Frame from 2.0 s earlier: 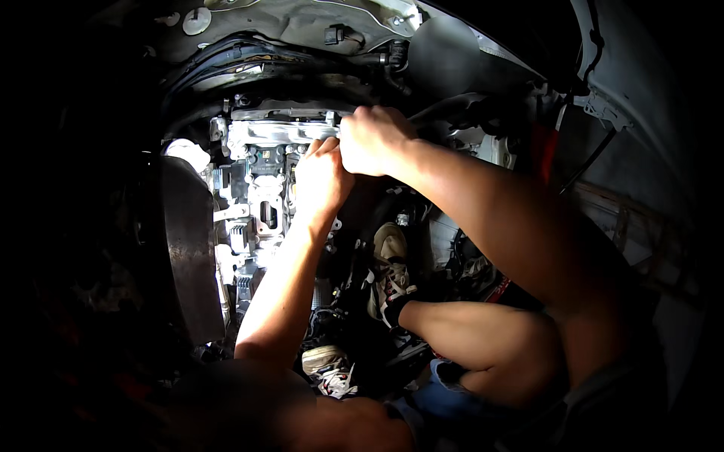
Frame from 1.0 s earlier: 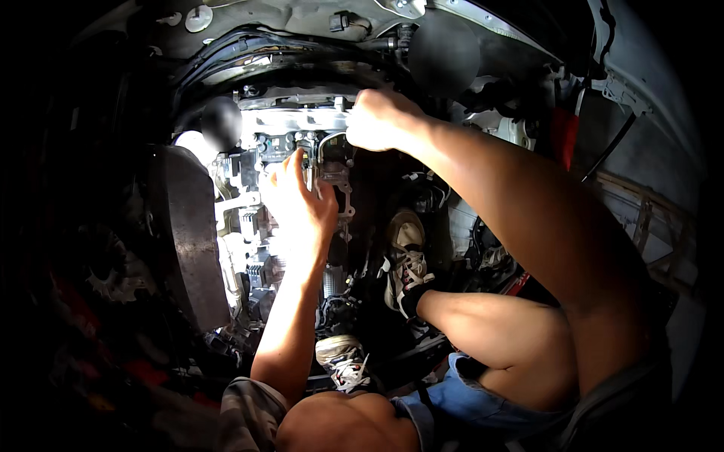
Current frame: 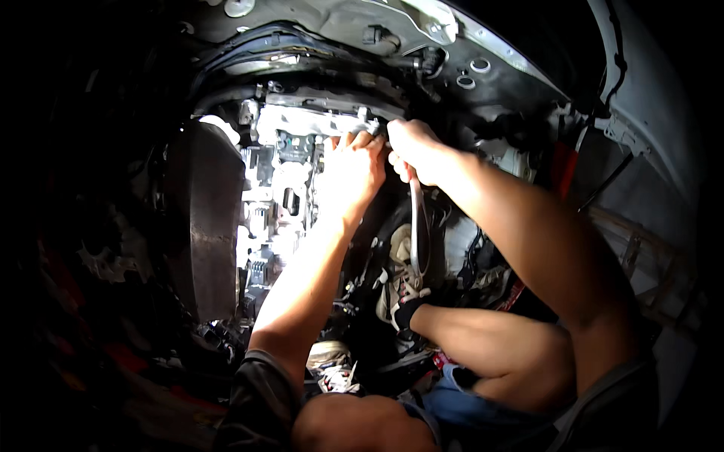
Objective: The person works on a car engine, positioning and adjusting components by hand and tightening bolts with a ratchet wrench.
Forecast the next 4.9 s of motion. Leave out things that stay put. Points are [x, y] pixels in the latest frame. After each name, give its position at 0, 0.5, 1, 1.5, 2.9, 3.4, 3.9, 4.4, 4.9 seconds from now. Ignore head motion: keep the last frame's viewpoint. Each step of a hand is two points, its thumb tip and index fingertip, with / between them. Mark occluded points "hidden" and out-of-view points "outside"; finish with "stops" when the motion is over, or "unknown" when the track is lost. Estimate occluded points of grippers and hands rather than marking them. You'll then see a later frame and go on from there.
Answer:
L-shaped metal socket wrench: [415, 192] [437, 187] [443, 115] hidden [422, 194] [424, 193] [423, 191] [439, 185] [427, 172]
right hand: [386, 124]/[392, 147] [365, 127]/[381, 140] [388, 143]/[392, 136] [378, 125]/[388, 135] [399, 133]/[392, 152] [403, 127]/[395, 148] [399, 132]/[393, 147] [390, 127]/[393, 138] [398, 133]/[404, 134]

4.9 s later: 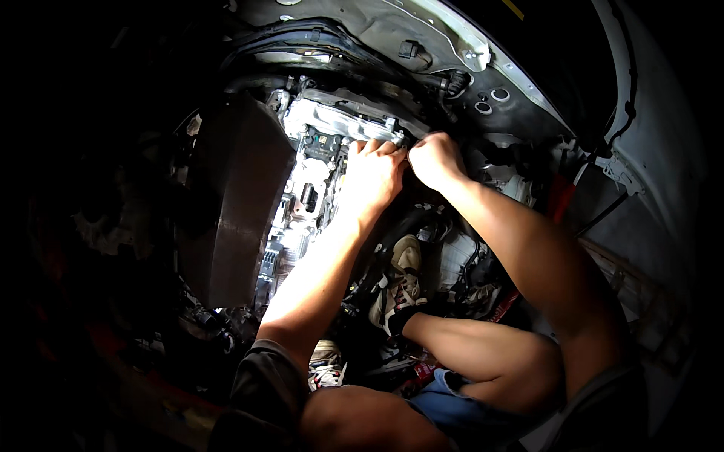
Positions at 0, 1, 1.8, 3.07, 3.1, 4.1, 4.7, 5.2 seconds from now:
L-shaped metal socket wrench: [434, 191] [414, 165] [389, 172] [407, 188] [406, 188] hidden [414, 182] [401, 191]
left hand: [401, 162]/[399, 158] [393, 168]/[391, 150] [349, 211]/[333, 182] [340, 194]/[355, 167] [339, 195]/[356, 167] [345, 186]/[344, 160] [344, 182]/[343, 156] [344, 182]/[344, 163]
right hand: [411, 152]/[416, 153] [416, 169]/[413, 164] [394, 176]/[387, 170] [401, 192]/[398, 187] [401, 192]/[399, 188] [364, 172]/[366, 168] [361, 172]/[362, 171] [355, 172]/[358, 177]

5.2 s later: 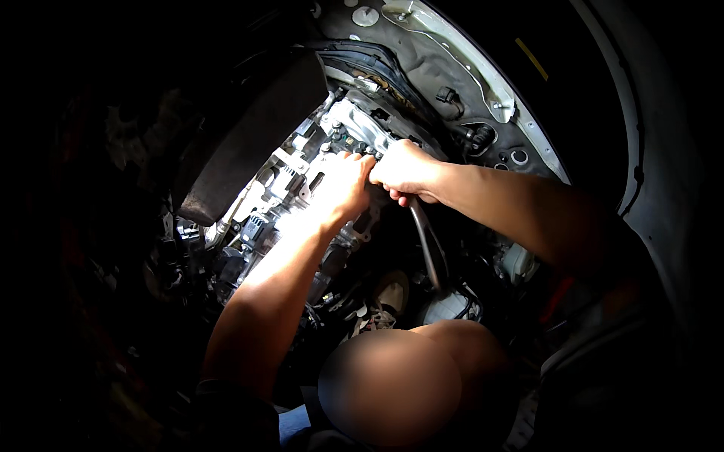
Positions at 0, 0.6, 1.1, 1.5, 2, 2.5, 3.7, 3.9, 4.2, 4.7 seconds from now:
L-shaped metal socket wrench: [415, 208] [452, 134] [427, 200] [448, 208] [428, 205] hidden [428, 123] [438, 201] [428, 204] [411, 207]
left hand: [362, 189]/[368, 171] [365, 179]/[377, 164] [363, 187]/[366, 168] [368, 183]/[371, 165] [367, 182]/[372, 168] [376, 181]/[372, 165] [374, 184]/[368, 168] [374, 183]/[375, 166] [381, 185]/[377, 164] [373, 184]/[367, 166]
right hand: [376, 174]/[378, 182] [400, 173]/[377, 150] [379, 169]/[382, 177] [383, 169]/[387, 167] [378, 173]/[384, 177] [394, 192]/[392, 180] [396, 183]/[392, 175] [386, 183]/[391, 179] [396, 186]/[395, 178] [374, 158]/[375, 171]

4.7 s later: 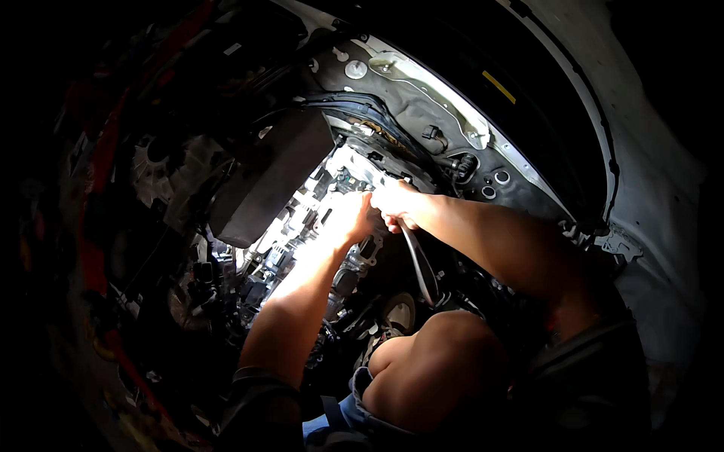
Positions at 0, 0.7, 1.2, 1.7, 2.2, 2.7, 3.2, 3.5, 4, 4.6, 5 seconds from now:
L-shaped metal socket wrench: [407, 233] [439, 182] [437, 181] [378, 210] [426, 225] [438, 221] [428, 229] [428, 229] [428, 228] [420, 242] [415, 251]
left hand: [375, 217]/[368, 202] [371, 217]/[374, 198] [362, 226]/[366, 203] [391, 287]/[386, 273] [359, 226]/[352, 213] [357, 225]/[356, 222] [353, 234]/[352, 230] [350, 237]/[350, 232] [352, 244]/[347, 230] [339, 240]/[335, 232] [348, 249]/[338, 231]
right hand: [373, 194]/[375, 205] [387, 209]/[390, 205] [396, 218]/[395, 206] [382, 219]/[394, 219] [387, 211]/[399, 216] [384, 208]/[391, 212] [384, 211]/[391, 213] [396, 212]/[395, 206] [386, 213]/[396, 218] [369, 215]/[371, 207] [359, 208]/[358, 207]

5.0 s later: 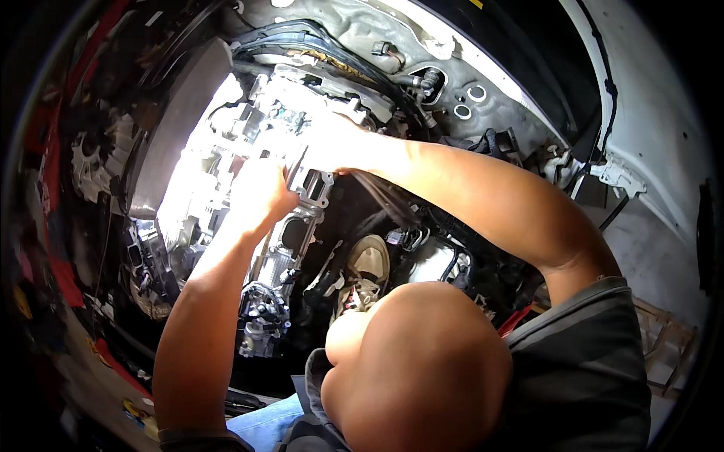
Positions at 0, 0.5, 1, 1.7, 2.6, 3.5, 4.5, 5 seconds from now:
L-shaped metal socket wrench: [368, 183] [372, 142] [377, 99] [369, 167] [377, 152] [381, 142] [363, 76] [364, 118]
left hand: [290, 194]/[278, 175] [281, 193]/[270, 177] [284, 190]/[273, 175] [286, 180]/[283, 167] [283, 181]/[281, 173] [285, 174]/[284, 168] [276, 185]/[274, 176] [285, 172]/[283, 171]
right hand: [287, 141]/[291, 142] [286, 133]/[289, 136] [308, 142]/[291, 114] [309, 143]/[316, 142] [321, 138]/[331, 140] [331, 149]/[342, 145] [331, 133]/[335, 123] [326, 140]/[339, 142]

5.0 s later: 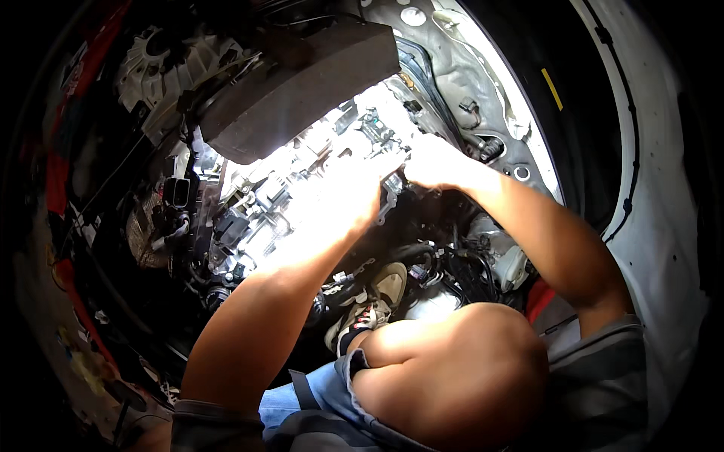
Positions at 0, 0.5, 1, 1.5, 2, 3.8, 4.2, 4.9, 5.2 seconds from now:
L-shaped metal socket wrench: [450, 167] [436, 206] [448, 205] [460, 174] [470, 143] [443, 203] [437, 205] [440, 120] hidden
left hand: [368, 182]/[362, 179] [366, 178]/[359, 179] [371, 185]/[367, 181] [371, 181]/[368, 178] [372, 179]/[370, 178] [358, 185]/[356, 182] stops
right hand: [408, 169]/[418, 175] [399, 165]/[402, 172] [404, 172]/[411, 182] [409, 171]/[415, 170] [419, 174]/[426, 169] [401, 166]/[406, 174] [396, 162]/[401, 168] [403, 166]/[403, 160] [410, 170]/[411, 164]

